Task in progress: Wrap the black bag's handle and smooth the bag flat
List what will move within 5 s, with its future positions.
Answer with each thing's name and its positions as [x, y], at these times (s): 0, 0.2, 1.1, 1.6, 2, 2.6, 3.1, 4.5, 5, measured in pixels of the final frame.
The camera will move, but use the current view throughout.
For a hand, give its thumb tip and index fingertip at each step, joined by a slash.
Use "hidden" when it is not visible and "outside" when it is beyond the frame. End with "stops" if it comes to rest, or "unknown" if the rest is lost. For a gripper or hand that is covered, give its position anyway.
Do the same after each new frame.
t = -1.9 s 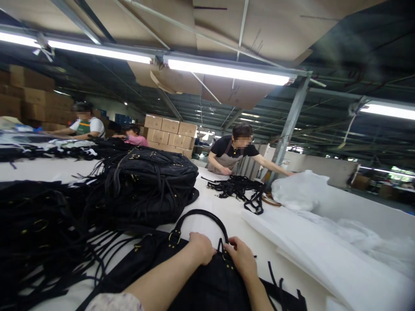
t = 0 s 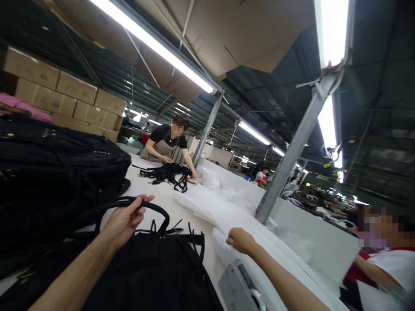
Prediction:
black fringed handbag: [139, 276] [142, 276] [117, 273] [104, 271] [119, 262] [88, 263] [92, 265] [87, 268] [84, 270]
small white wrapping strip: hidden hidden [149, 239] [150, 217] [149, 207] [155, 200] [155, 196] [150, 203] [150, 199]
right hand: [226, 242]/[230, 243] [226, 253]/[231, 253] [138, 250]/[148, 249] [131, 227]/[143, 225] [141, 215]/[139, 207] [144, 189]/[149, 201] [140, 193]/[137, 195] [130, 202]/[139, 207] [138, 187]/[144, 194]

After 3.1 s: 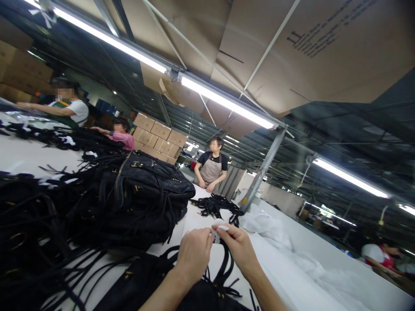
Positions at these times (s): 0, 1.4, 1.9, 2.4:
right hand: [216, 228]/[211, 229] [212, 236]/[214, 243] [217, 222]/[217, 230] [216, 214]/[218, 220]

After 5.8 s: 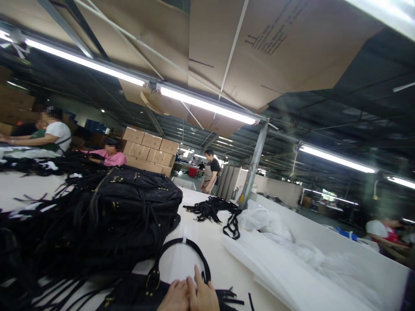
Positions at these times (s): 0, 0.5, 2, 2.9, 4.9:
black fringed handbag: [159, 295] [165, 301] outside outside outside
left hand: outside/[199, 294] [196, 310]/[204, 292] outside unknown

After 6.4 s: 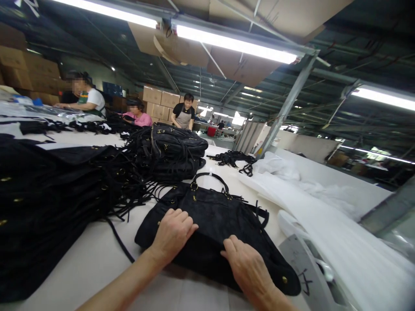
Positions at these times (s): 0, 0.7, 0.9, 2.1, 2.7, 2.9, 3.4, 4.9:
black fringed handbag: [214, 238] [211, 231] [209, 230] [206, 228] [208, 226] [209, 224] [211, 231] [215, 232]
left hand: [197, 223]/[189, 231] [211, 230]/[207, 230] [213, 229]/[206, 231] [222, 240]/[218, 236] [222, 233]/[217, 233] [221, 228]/[215, 229] [223, 240]/[219, 237] [161, 225]/[164, 227]
right hand: [227, 249]/[226, 254] [231, 252]/[235, 240] [249, 265]/[253, 249] [269, 256]/[271, 230] [277, 257]/[275, 245] [278, 255]/[265, 247] unknown

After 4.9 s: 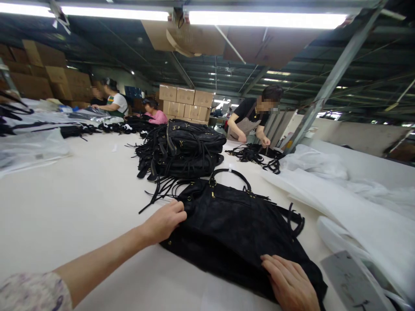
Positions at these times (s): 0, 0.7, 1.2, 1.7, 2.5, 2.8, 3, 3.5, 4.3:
black fringed handbag: [237, 238] [232, 238] [237, 237] [233, 231] [225, 220] [228, 220] [231, 217] [231, 216] [231, 223]
left hand: [177, 224]/[180, 227] [168, 245]/[178, 246] [157, 248]/[175, 253] [263, 256]/[278, 238] [311, 278]/[337, 284] [300, 273]/[317, 284] [305, 259]/[312, 270] [316, 268]/[325, 282] [312, 273]/[327, 275]
right hand: [276, 271]/[263, 267] [285, 305]/[261, 283] outside/[256, 286] [271, 302]/[253, 284] [254, 289]/[250, 270] unknown

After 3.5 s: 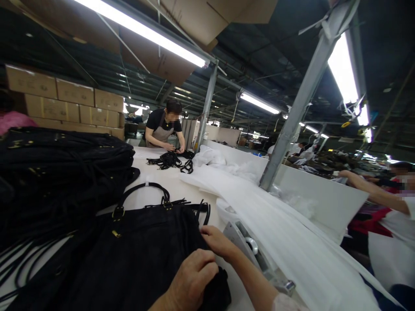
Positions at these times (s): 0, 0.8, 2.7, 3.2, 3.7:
black fringed handbag: [136, 263] [137, 274] [127, 288] outside [67, 282]
left hand: [212, 273]/[219, 279] [212, 276]/[220, 269] [185, 302]/[191, 294] unknown
right hand: [199, 247]/[198, 249] [219, 289]/[217, 281] [195, 252]/[194, 234] outside outside

